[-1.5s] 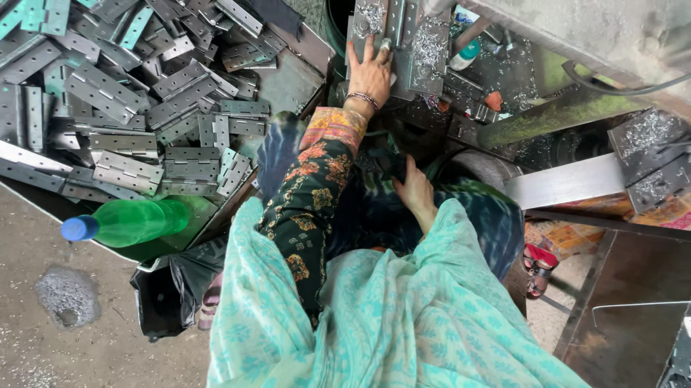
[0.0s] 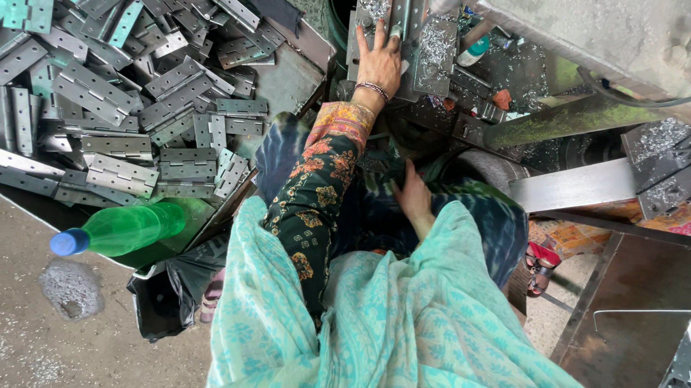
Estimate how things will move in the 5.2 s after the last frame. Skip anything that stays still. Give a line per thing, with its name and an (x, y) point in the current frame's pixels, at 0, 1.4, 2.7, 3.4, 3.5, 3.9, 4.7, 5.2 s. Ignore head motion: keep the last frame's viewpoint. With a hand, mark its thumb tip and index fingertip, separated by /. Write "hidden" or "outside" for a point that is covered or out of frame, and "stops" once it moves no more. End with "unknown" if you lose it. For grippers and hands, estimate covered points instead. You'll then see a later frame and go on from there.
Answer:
steel butt hinge: hidden (249, 147) (388, 72) (394, 76) (392, 74) (385, 73) (387, 69) (390, 75)
metal lever with black grip: (397, 172) (408, 156) (396, 170) (396, 170) (395, 170) (392, 170) (393, 168) hidden
left hand: (401, 63)/(395, 46) (254, 164)/(251, 145) (392, 114)/(397, 97) (384, 117)/(397, 104) (387, 118)/(396, 104) (383, 117)/(391, 97) (379, 114)/(388, 95) (377, 110)/(378, 95)
right hand: (390, 183)/(410, 157) (400, 170)/(416, 143) (391, 183)/(408, 156) (389, 183)/(408, 156) (389, 182)/(408, 155) (389, 184)/(406, 155) (386, 179)/(407, 149) (382, 137)/(401, 90)

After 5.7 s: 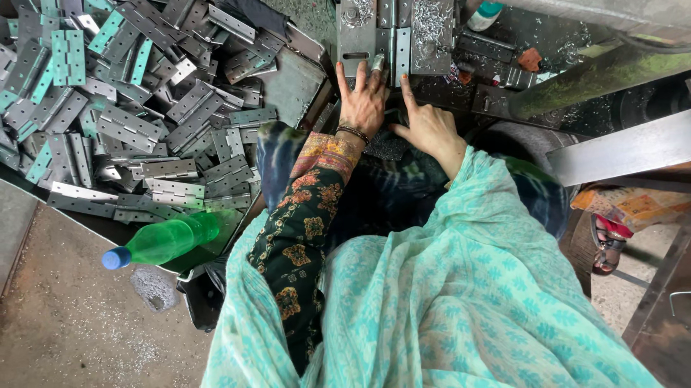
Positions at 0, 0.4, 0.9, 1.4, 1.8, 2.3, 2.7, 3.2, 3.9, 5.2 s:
steel butt hinge: (394, 55) (395, 52) (397, 43) (397, 36) (397, 35) (399, 33) (401, 35) (399, 22) (400, 8) outside
metal lever with black grip: hidden hidden (410, 126) (417, 130) (416, 148) (413, 158) (411, 165) (415, 154) (416, 147) (407, 157)
left hand: (380, 99)/(385, 79) (381, 97)/(385, 76) (386, 79)/(386, 66) (387, 72)/(385, 64) (387, 70)/(385, 61) (389, 65)/(386, 54) (389, 68)/(388, 55) (388, 52)/(390, 40) (387, 42)/(391, 25) (391, 12)/outside
right hand: (394, 132)/(407, 72) (397, 130)/(408, 72) (406, 144)/(418, 90) (417, 148)/(430, 116) (413, 163)/(430, 136) (404, 161)/(422, 136) (402, 163)/(422, 137) (413, 165)/(431, 137) (416, 161)/(433, 138) (405, 166)/(423, 144)

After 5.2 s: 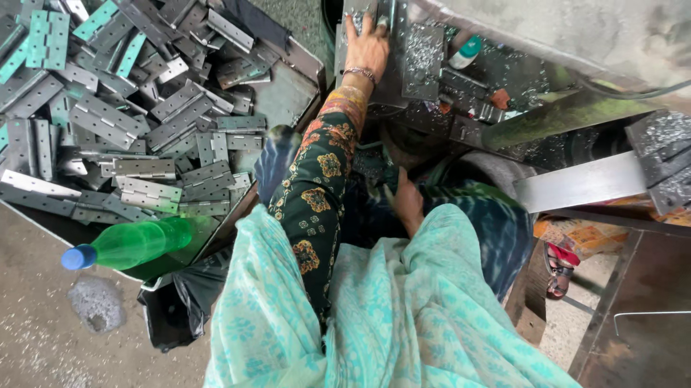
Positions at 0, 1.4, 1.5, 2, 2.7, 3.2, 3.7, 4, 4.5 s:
steel butt hinge: (392, 24) (390, 104) (389, 103) (391, 99) (426, 112) (389, 97) (385, 87) (388, 79) (384, 70)
metal lever with black grip: (392, 179) (409, 183) (404, 181) (401, 181) (416, 187) (416, 187) (406, 149) (405, 176) (392, 193)
left hand: (382, 49)/(386, 35) (378, 128)/(381, 113) (381, 134)/(386, 108) (377, 129)/(380, 111) (396, 114)/(395, 107) (381, 99)/(378, 79) (386, 113)/(383, 88) (379, 100)/(378, 88) (382, 98)/(377, 87)
right hand: (386, 188)/(404, 169) (396, 176)/(412, 156) (397, 177)/(411, 155) (394, 179)/(408, 156) (433, 129)/(440, 119) (398, 129)/(401, 115) (397, 156)/(404, 129) (399, 190)/(414, 151) (385, 197)/(404, 174)

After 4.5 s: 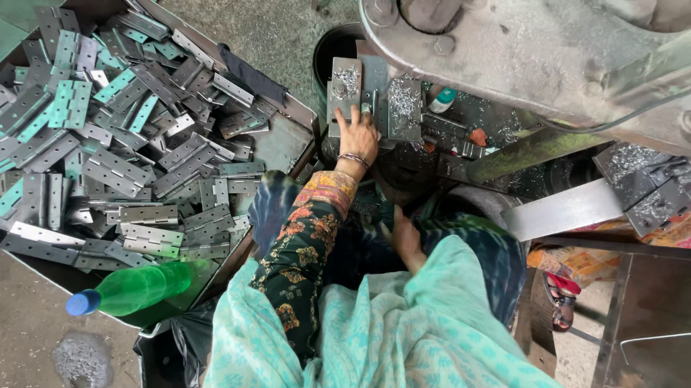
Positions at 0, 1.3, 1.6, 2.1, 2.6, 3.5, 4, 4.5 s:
steel butt hinge: (375, 111) (382, 92) (379, 84) (385, 81) (377, 78) stops
steel butt hinge: hidden hidden hidden hidden hidden (239, 182) (248, 139) (382, 119)
left hand: (374, 135)/(369, 126) (377, 113)/(374, 103) (378, 118)/(374, 107) (387, 121)/(380, 107) (375, 115)/(365, 98) (231, 202)/(211, 184) (245, 143)/(220, 126) (379, 154)/(383, 133)
right hand: (381, 225)/(398, 202) (392, 223)/(407, 201) (386, 226)/(401, 204) (393, 226)/(409, 204) (398, 214)/(410, 194) (393, 210)/(406, 190) stops

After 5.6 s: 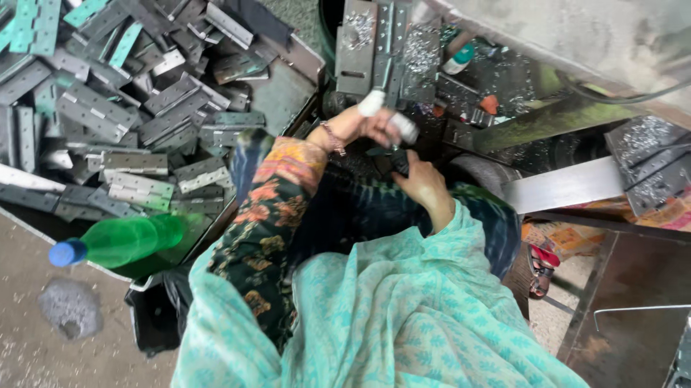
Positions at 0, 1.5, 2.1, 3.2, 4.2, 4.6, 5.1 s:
steel butt hinge: (387, 80) (385, 72) (376, 52) (385, 42) (392, 36) (390, 25) (393, 15)
metal lever with black grip: (401, 163) (400, 157) (384, 180) (394, 172) (390, 176) (395, 167) (386, 175)
left hand: (380, 96)/(406, 128) (375, 98)/(372, 93) (375, 87)/(373, 79) (379, 68)/(374, 68) (381, 74)/(377, 58) (387, 67)/(380, 52) (387, 59)/(384, 42)
right hand: (393, 176)/(410, 157) (391, 172)/(408, 147) (378, 183)/(396, 161) (387, 184)/(403, 161) (379, 183)/(396, 162) (390, 180)/(407, 156) (381, 182)/(399, 162)

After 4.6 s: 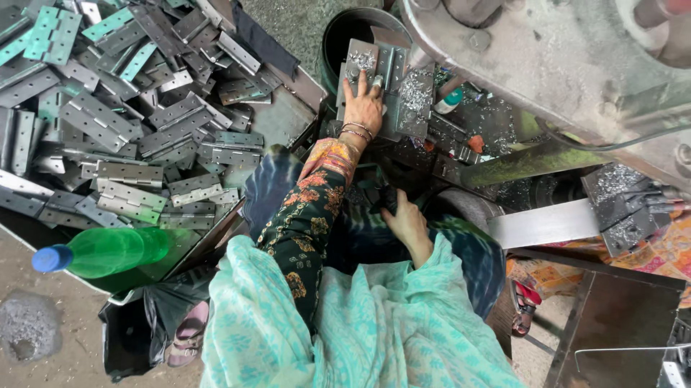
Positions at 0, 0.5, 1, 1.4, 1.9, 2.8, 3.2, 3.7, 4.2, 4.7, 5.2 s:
steel butt hinge: (389, 71) (392, 63) (394, 108) (387, 124) (411, 143) (381, 106) (377, 105) (378, 102) (382, 87) (379, 77) (379, 77)
metal lever with black grip: (389, 199) (380, 206) (400, 207) (396, 208) (416, 179) (391, 194) (381, 200) (377, 204) stops
left hand: (384, 107)/(379, 94) (385, 100)/(383, 85) (382, 145)/(379, 136) (379, 143)/(380, 128) (393, 139)/(385, 133) (377, 127)/(371, 106) (369, 127)/(368, 117) (375, 123)/(372, 109) (378, 113)/(371, 100) stops
right hand: (383, 211)/(400, 189) (374, 213)/(392, 194) (391, 218)/(410, 197) (389, 219)/(405, 199) (405, 178)/(420, 160) (383, 152)/(382, 125) (377, 217)/(391, 184) (372, 212)/(385, 183) (374, 215)/(389, 188) (368, 213)/(384, 189) (367, 213)/(384, 188)

